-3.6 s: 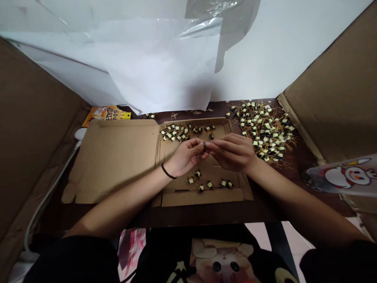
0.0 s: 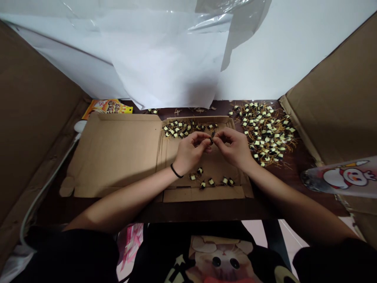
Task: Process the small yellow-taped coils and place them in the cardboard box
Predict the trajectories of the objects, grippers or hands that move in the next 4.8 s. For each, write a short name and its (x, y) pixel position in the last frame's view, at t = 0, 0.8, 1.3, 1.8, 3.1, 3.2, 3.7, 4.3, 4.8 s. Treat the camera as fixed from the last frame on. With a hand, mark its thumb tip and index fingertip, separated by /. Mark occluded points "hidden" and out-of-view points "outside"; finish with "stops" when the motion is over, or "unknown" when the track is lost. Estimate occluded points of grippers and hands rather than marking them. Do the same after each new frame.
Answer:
left hand: (212, 140)/(210, 138) (214, 140)/(212, 138) (215, 140)/(212, 139) (215, 140)/(211, 141) (215, 142)/(213, 143) (215, 142)/(213, 143) (215, 143)/(213, 145) (212, 139)/(209, 141) (213, 140)/(210, 140)

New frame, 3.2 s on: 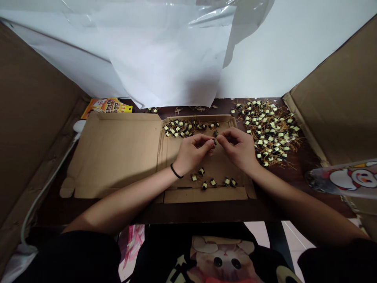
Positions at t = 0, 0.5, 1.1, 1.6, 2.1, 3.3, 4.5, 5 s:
small yellow-taped coil with wire leads: (214, 141) (214, 142) (211, 141) (211, 139) (214, 141) (206, 138) (210, 144) (210, 143)
left hand: (217, 142)/(215, 143) (217, 143)/(215, 145) (214, 138)/(210, 141) (215, 139)/(212, 140) (216, 142)/(214, 142) (207, 134)/(206, 137) (213, 140)/(212, 144) (213, 137)/(212, 141)
right hand: (217, 136)/(219, 141) (219, 139)/(217, 144) (216, 141)/(213, 146) (219, 137)/(220, 144) (218, 138)/(220, 144) (218, 143)/(212, 141) (217, 148)/(208, 146) (216, 148)/(209, 146)

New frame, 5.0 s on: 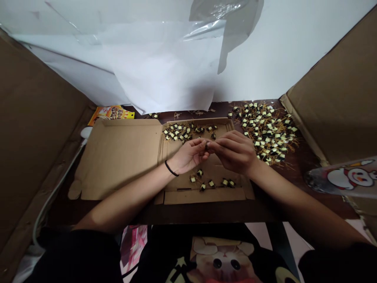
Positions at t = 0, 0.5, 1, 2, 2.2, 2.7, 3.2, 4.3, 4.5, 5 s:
small yellow-taped coil with wire leads: (207, 145) (211, 142) (213, 143) (216, 141) (211, 144) stops
left hand: (210, 140)/(209, 143) (211, 141)/(213, 136) (210, 141)/(204, 151) (199, 134)/(201, 143) (208, 142)/(201, 140) (210, 143)/(199, 136) (213, 145)/(205, 138) (213, 145)/(211, 141) stops
right hand: (213, 150)/(205, 149) (210, 146)/(206, 140) (210, 146)/(210, 141) (216, 138)/(207, 139) (213, 142)/(203, 142) (210, 147)/(210, 142) (215, 140)/(218, 146) (216, 140)/(212, 131) (218, 139)/(214, 134) (212, 143)/(213, 143)

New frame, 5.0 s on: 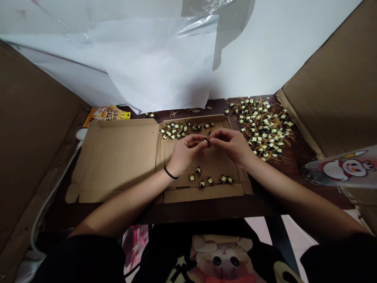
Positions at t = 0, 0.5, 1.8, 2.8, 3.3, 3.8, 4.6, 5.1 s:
right hand: (209, 141)/(210, 141) (208, 143)/(210, 142) (211, 137)/(214, 139) (215, 134)/(212, 133) (216, 136)/(210, 133) (214, 140)/(209, 138) (217, 132)/(216, 135) (213, 134)/(214, 134)

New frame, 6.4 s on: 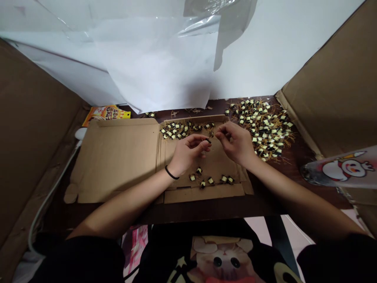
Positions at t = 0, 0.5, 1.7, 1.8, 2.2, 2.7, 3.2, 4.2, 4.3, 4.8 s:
right hand: (217, 133)/(217, 138) (216, 134)/(213, 132) (216, 136)/(217, 141) (214, 137)/(215, 141) (213, 138)/(215, 143) (211, 139)/(213, 144) (211, 143)/(210, 148) (210, 139)/(214, 143) (210, 140)/(215, 143) (210, 143)/(213, 147)

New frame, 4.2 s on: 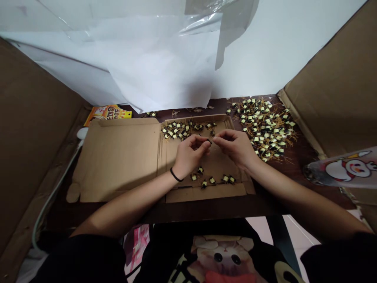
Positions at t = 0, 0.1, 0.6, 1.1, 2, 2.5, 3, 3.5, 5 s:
right hand: (212, 139)/(215, 142) (212, 139)/(216, 143) (211, 142)/(214, 146) (212, 141)/(214, 146) (211, 139)/(213, 143) (212, 141)/(212, 145) (210, 143)/(213, 147) (217, 137)/(210, 133) (214, 140)/(216, 145)

